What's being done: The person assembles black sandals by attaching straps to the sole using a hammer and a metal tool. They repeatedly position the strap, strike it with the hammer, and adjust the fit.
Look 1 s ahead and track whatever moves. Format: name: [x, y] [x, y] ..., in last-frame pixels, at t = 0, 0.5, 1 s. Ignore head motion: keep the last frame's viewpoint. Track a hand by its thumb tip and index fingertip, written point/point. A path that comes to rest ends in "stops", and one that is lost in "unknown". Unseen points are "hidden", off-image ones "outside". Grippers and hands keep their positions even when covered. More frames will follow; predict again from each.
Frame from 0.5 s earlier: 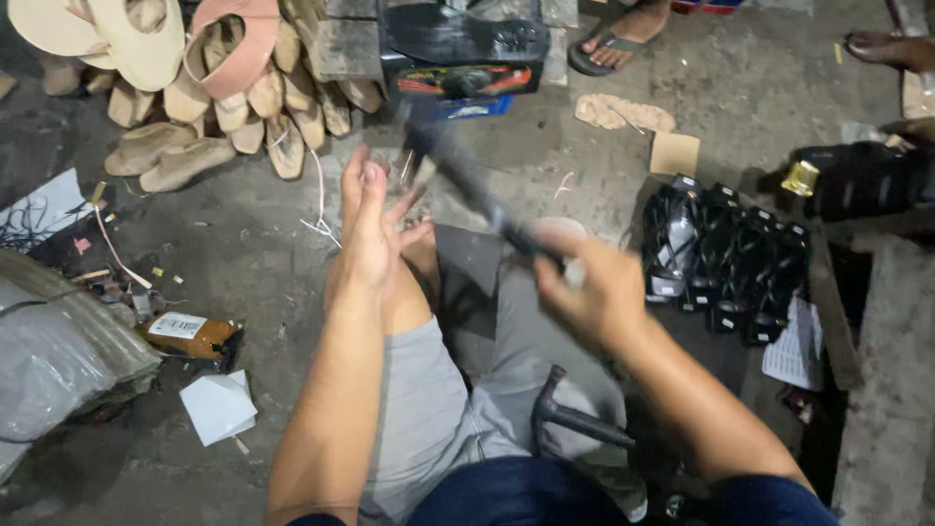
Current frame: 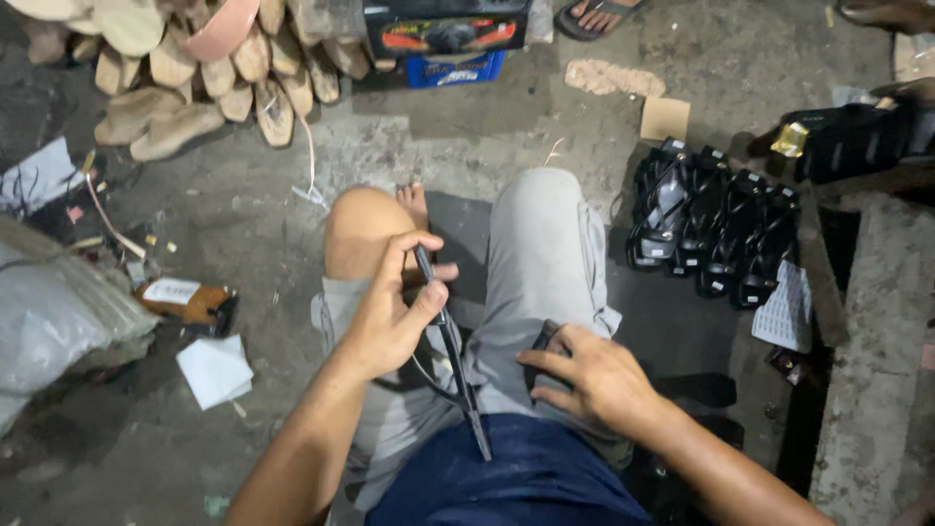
black strappy sandal: [450, 345] [441, 362] [452, 367]
black hammer: [549, 355] [594, 369] [572, 355]
left hand: [451, 286]/[440, 238] [454, 375]/[450, 297] [472, 408]/[468, 335]
right hand: [539, 393]/[521, 354] [560, 399]/[550, 365] [526, 398]/[513, 372]

